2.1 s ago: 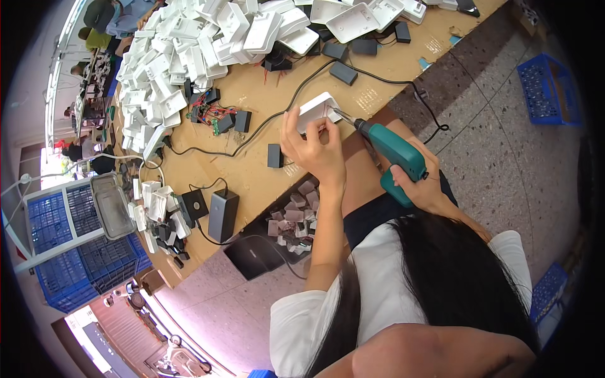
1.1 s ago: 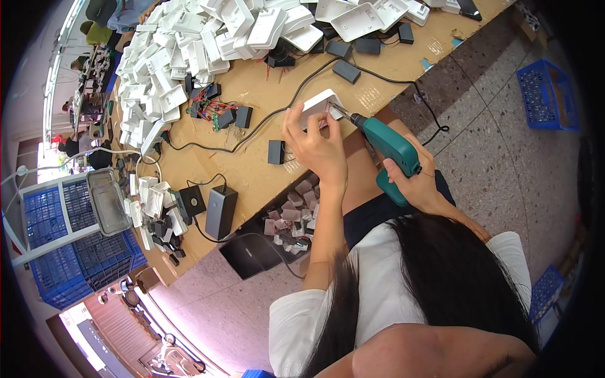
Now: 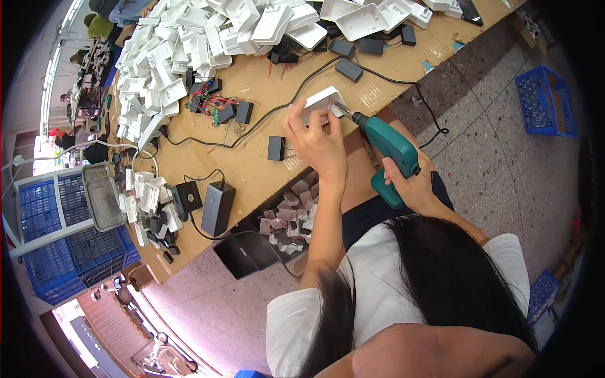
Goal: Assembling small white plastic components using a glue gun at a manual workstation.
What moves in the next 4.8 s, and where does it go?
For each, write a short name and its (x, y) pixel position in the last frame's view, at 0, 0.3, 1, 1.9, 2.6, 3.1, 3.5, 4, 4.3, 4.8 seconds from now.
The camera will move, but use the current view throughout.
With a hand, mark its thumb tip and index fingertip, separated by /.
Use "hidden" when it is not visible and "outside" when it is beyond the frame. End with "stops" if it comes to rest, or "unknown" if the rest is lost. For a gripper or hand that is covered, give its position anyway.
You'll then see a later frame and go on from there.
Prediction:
green soldering gun: (390, 146) (391, 147) (436, 150) (445, 127) (450, 125) (448, 128) (451, 129) (452, 129) (449, 131) (435, 137)
white plastic case: (322, 105) (322, 105) (321, 106) (129, 203) hidden hidden hidden hidden hidden hidden
white plastic case: (174, 92) (174, 92) (174, 92) (174, 92) (174, 88) (303, 113) stops
black module with wired circuit board: hidden hidden hidden hidden hidden hidden hidden (189, 152) (218, 149) (263, 142)
left hand: (327, 115)/(325, 116) (327, 115)/(325, 114) (332, 117)/(315, 108) (133, 197)/(112, 206) (172, 99)/(170, 105) (282, 113)/(276, 107) (199, 113)/(190, 116) (167, 145)/(168, 135) (249, 148)/(248, 142) (313, 122)/(308, 121)
right hand: (381, 162)/(387, 157) (382, 161)/(386, 152) (426, 165)/(423, 157) (445, 144)/(432, 128) (448, 140)/(434, 126) (444, 145)/(429, 132) (448, 145)/(430, 129) (447, 143)/(434, 131) (444, 148)/(433, 135) (429, 152)/(420, 139)

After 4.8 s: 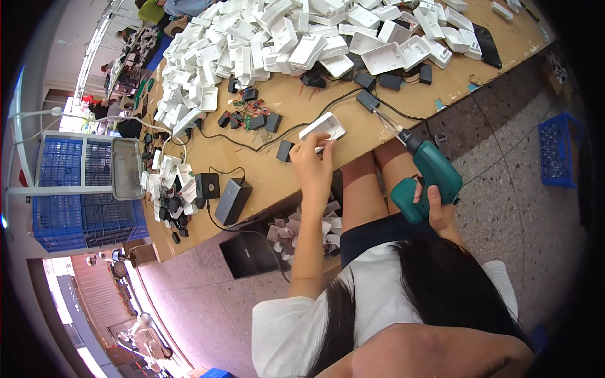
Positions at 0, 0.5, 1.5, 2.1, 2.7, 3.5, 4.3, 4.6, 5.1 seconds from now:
green soldering gun: (435, 170) (399, 163) (392, 154) (392, 155) (400, 162) (431, 170) (429, 172) (423, 173) (405, 171)
right hand: (426, 183)/(422, 171) (392, 178)/(394, 169) (382, 168)/(385, 164) (381, 170)/(384, 167) (389, 179)/(393, 171) (427, 185)/(421, 176) (419, 187)/(417, 174) (413, 187)/(411, 177) (398, 186)/(401, 177)

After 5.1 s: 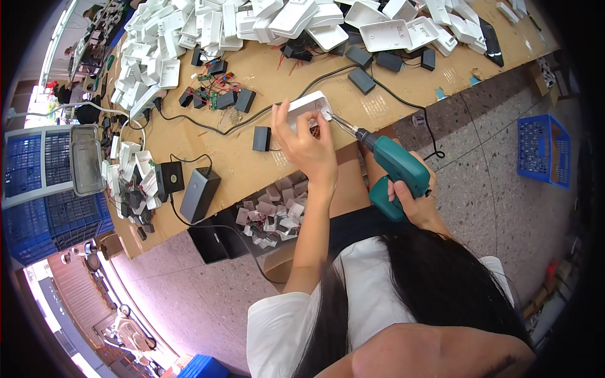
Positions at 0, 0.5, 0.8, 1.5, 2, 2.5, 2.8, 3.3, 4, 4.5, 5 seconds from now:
green soldering gun: (400, 163) (390, 151) (385, 146) (385, 143) (387, 142) (390, 140) (388, 140) (387, 141) (390, 141) (413, 151) (450, 156)
right hand: (392, 180)/(393, 168) (383, 164)/(384, 157) (379, 158)/(382, 152) (376, 160)/(381, 151) (375, 158)/(380, 154) (380, 156)/(381, 151) (377, 156)/(380, 153) (376, 157)/(380, 153) (378, 157)/(381, 152) (401, 167)/(399, 159) (447, 168)/(435, 157)

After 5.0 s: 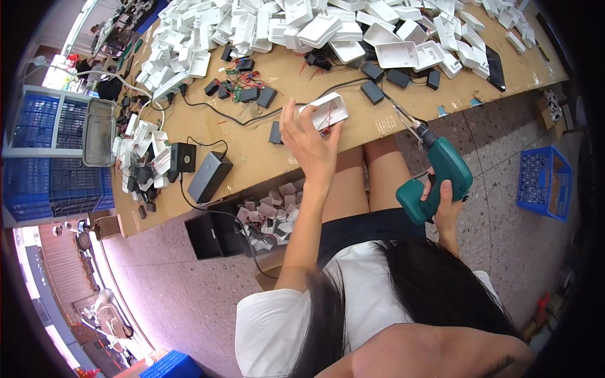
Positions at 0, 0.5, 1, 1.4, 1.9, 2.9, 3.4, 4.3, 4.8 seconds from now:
green soldering gun: (447, 166) (447, 159) (444, 157) (454, 164) (445, 157) (445, 162) (429, 170) (392, 161) (390, 158)
white plastic case: (324, 112) (245, 107) hidden hidden hidden hidden hidden hidden hidden
white plastic case: hidden hidden (245, 29) (242, 29) (323, 116) (325, 118) (325, 118) (328, 115) (329, 114)
black module with wired circuit board: (276, 132) (252, 170) hidden hidden hidden hidden hidden hidden hidden
black module with wired circuit board: hidden hidden hidden hidden hidden (219, 109) (268, 147) (276, 148) (276, 149)
left hand: (338, 124)/(313, 104) (250, 127)/(229, 109) (159, 93)/(150, 89) (253, 38)/(234, 38) (319, 133)/(309, 104) (181, 92)/(184, 95) (312, 137)/(310, 133) (334, 120)/(328, 123) (333, 120)/(329, 121)
right hand: (443, 176)/(433, 168) (446, 171)/(433, 160) (440, 168)/(430, 161) (450, 175)/(440, 166) (443, 169)/(428, 160) (443, 175)/(428, 162) (421, 182)/(418, 172) (385, 173)/(388, 164) (380, 172)/(386, 166)

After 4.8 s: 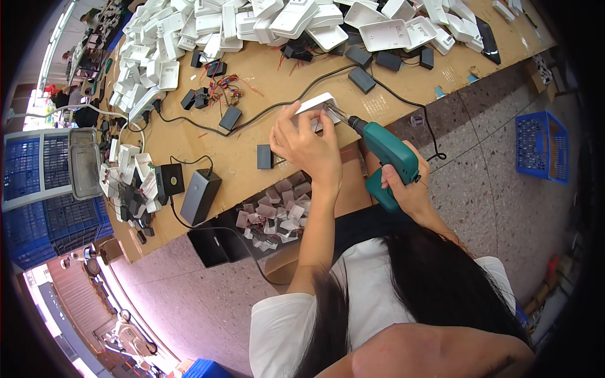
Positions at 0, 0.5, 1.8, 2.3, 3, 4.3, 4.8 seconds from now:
green soldering gun: (389, 150) (391, 148) (390, 148) (392, 149) (417, 163) (394, 155) (389, 150)
right hand: (380, 167)/(385, 159) (384, 159)/(386, 152) (382, 160)/(383, 150) (385, 163)/(386, 154) (406, 180)/(405, 170) (387, 169)/(390, 162) (382, 164)/(385, 157)

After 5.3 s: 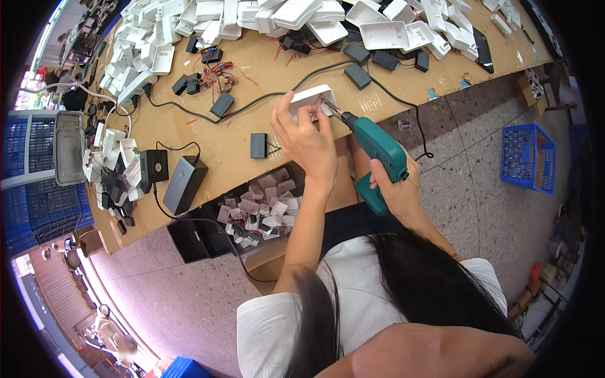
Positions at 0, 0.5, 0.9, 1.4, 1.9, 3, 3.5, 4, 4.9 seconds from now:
green soldering gun: (380, 146) (380, 146) (382, 147) (384, 148) (428, 169) (444, 149) (445, 153) (441, 152) (447, 157)
white plastic case: (312, 102) (313, 102) (313, 102) (312, 102) (312, 101) (71, 173) hidden hidden hidden
white plastic case: hidden hidden hidden hidden hidden hidden (212, 34) (260, 60) (302, 106)
black module with wired circuit board: (258, 146) (258, 146) (258, 145) (259, 144) (259, 145) (115, 184) hidden hidden hidden
left hand: (317, 112)/(313, 112) (317, 112)/(313, 112) (317, 112)/(313, 112) (318, 111)/(313, 112) (317, 110)/(312, 111) (71, 180)/(78, 179) (207, 28)/(201, 27) (259, 80)/(259, 78) (238, 74)/(237, 68)

